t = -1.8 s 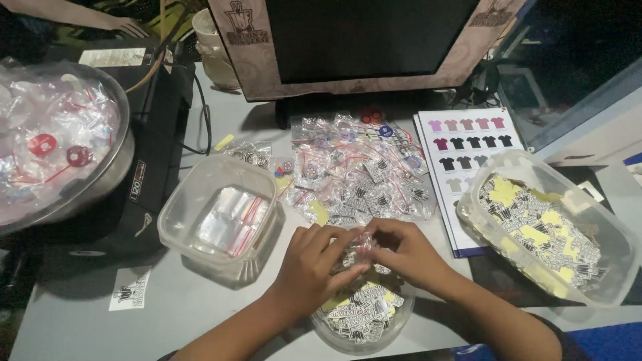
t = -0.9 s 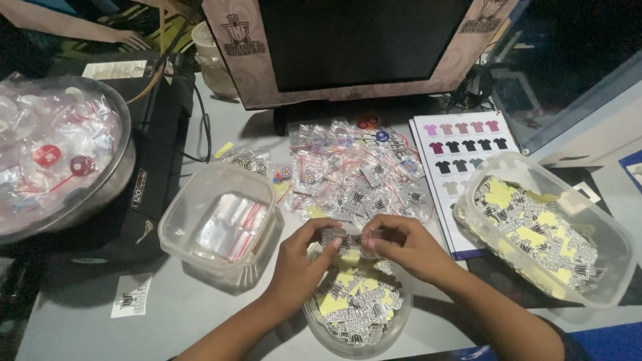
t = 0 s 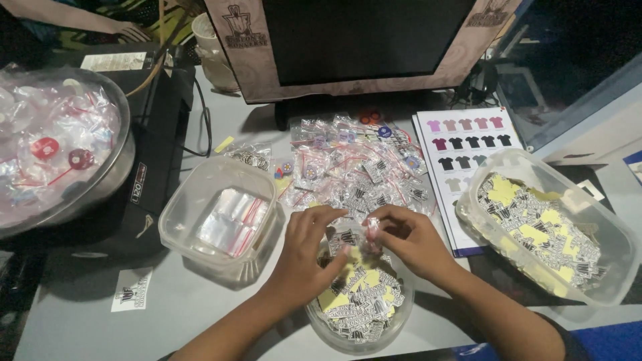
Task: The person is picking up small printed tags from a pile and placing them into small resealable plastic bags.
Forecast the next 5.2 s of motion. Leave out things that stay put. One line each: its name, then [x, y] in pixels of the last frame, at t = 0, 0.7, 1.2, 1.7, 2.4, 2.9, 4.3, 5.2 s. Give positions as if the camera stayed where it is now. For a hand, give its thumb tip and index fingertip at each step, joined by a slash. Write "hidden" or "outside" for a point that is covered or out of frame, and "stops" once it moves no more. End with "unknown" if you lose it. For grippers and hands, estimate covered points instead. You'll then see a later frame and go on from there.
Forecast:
small clear zip bag with red seal: [351, 237] [334, 232] [340, 230] [343, 239] [348, 246] [353, 246] [356, 256] [352, 253]
black-and-white printed tag: hidden hidden hidden [372, 229] [360, 237] [356, 244] hidden hidden
left hand: [347, 251]/[347, 214] [338, 240]/[332, 209] [335, 242]/[338, 211] [357, 258]/[354, 223] [354, 254]/[354, 221] [363, 264]/[357, 228] [365, 266]/[367, 234] [351, 255]/[354, 243]
right hand: [369, 236]/[366, 227] [348, 293]/[362, 276] [352, 271]/[362, 271] [387, 224]/[390, 226] [367, 244]/[377, 242] [362, 247]/[373, 245] [363, 249]/[362, 247] [359, 255]/[370, 247]

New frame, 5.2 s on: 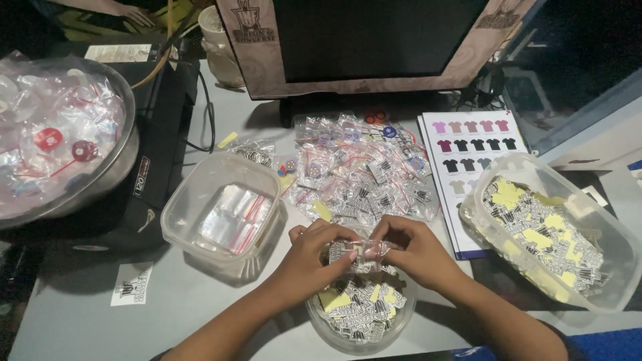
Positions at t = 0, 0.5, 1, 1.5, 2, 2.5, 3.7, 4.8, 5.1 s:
small clear zip bag with red seal: [356, 253] [355, 259] [349, 255] [352, 248] [348, 244] [351, 244] [357, 241] [355, 220] [378, 195]
left hand: [356, 254]/[358, 242] [363, 269]/[360, 251] [357, 262]/[358, 240] [358, 259]/[353, 226] [347, 247]/[346, 225] [357, 255]/[352, 225] [346, 242]/[354, 221] [335, 231]/[332, 208] [327, 236]/[321, 211]
right hand: [364, 255]/[374, 247] [365, 262]/[374, 252] [366, 252]/[369, 254] [366, 248]/[369, 250] [373, 241]/[366, 246] [366, 245]/[374, 246] [372, 246]/[372, 245] [384, 219]/[376, 215] [401, 179]/[393, 173]

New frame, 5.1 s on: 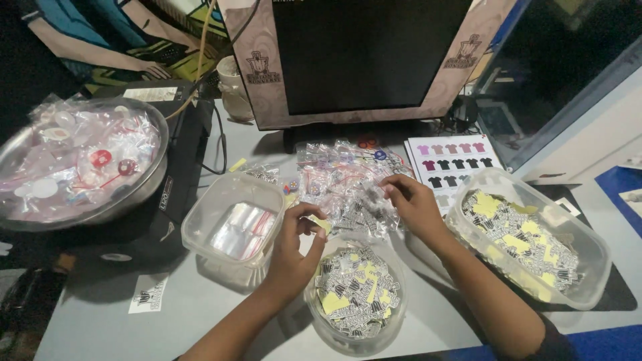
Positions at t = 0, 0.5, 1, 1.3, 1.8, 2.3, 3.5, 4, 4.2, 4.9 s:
small clear zip bag with red seal: hidden hidden hidden hidden [242, 206] [348, 236] [357, 250] [359, 248] [358, 250] [353, 227]
left hand: [324, 232]/[319, 212] [259, 210]/[260, 199] [249, 240]/[250, 222] [242, 239]/[244, 230] [225, 210]/[234, 190] [351, 240]/[338, 237] [355, 248]/[349, 252] [359, 248]/[352, 253] [357, 247]/[348, 254] [350, 226]/[343, 202]
right hand: [388, 190]/[381, 186] [405, 182]/[401, 175] [396, 193]/[394, 178] [395, 194]/[392, 182] [387, 199]/[384, 187] [364, 231]/[358, 219] [359, 245]/[361, 247] [363, 252]/[364, 248] [363, 252]/[364, 250] [370, 235]/[372, 232]

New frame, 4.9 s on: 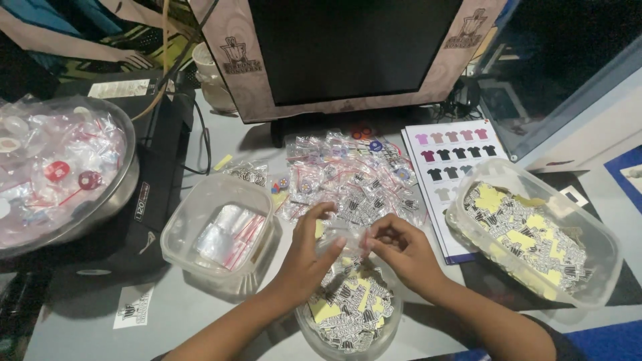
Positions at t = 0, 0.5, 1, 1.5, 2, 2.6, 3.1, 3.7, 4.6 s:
small clear zip bag with red seal: [346, 237] [345, 232] [346, 235] [349, 242] [343, 242] [339, 244] [335, 241] [332, 242] [339, 251]
left hand: [342, 239]/[335, 208] [333, 230]/[327, 222] [332, 237]/[333, 211] [353, 254]/[348, 224] [353, 253]/[347, 224] [347, 251]/[347, 230] [345, 254]/[337, 228] [344, 256]/[336, 228] [350, 266]/[344, 239]
right hand: [365, 245]/[367, 241] [371, 231]/[360, 226] [369, 233]/[354, 224] [363, 246]/[353, 236] [356, 249]/[353, 244] [359, 251]/[350, 243] [356, 262]/[355, 240] [362, 245]/[355, 233] [363, 241]/[367, 224]

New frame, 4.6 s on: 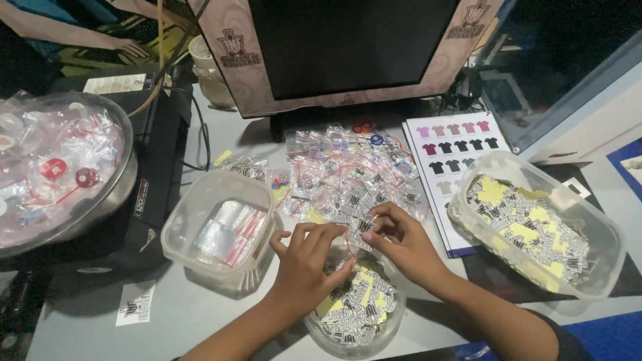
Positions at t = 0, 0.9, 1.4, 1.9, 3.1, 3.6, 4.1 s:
small clear zip bag with red seal: [341, 247] [352, 253] [351, 252] [349, 256] [330, 246] stops
black-and-white printed tag: [362, 229] [355, 250] [350, 253] [347, 258] [325, 249] stops
left hand: [352, 261]/[346, 234] [362, 265]/[353, 242] [358, 263]/[348, 238] [359, 262]/[351, 238] [344, 253]/[335, 226] stops
right hand: [365, 236]/[369, 219] [355, 251]/[366, 252] [359, 245]/[352, 245] [358, 245]/[350, 241] [355, 285]/[352, 266] [352, 291]/[350, 265] [362, 244]/[347, 239]

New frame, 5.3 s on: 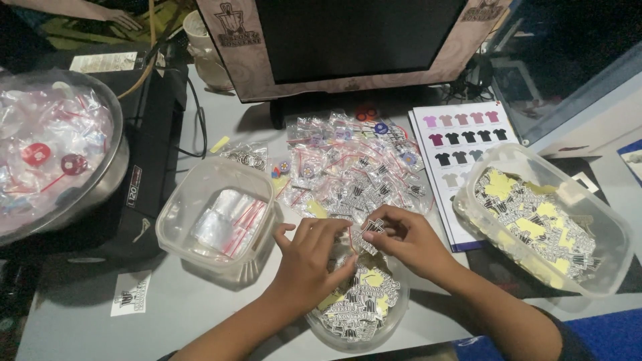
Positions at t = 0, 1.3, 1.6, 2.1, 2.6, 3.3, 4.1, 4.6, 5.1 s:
small clear zip bag with red seal: [342, 247] [353, 256] [354, 257] [350, 253] [336, 240] [338, 242] [348, 241] [355, 244] [353, 237]
black-and-white printed tag: [372, 229] [352, 258] [351, 261] hidden hidden hidden hidden hidden hidden
black-and-white printed tag: hidden hidden hidden hidden [365, 227] [367, 223] [359, 237] [358, 242] hidden
left hand: [355, 257]/[349, 228] [368, 266]/[357, 236] [368, 265]/[358, 237] [363, 263]/[356, 234] [349, 250]/[341, 221] [354, 256]/[345, 224] [351, 250]/[352, 223] [356, 259]/[359, 230] [354, 254]/[351, 221]
right hand: [365, 236]/[367, 229] [358, 248]/[360, 248] [359, 249]/[356, 245] [366, 240]/[360, 237] [370, 231]/[369, 227] [372, 230]/[368, 212] [362, 244]/[373, 242] [362, 244]/[355, 238] [371, 227]/[370, 230]

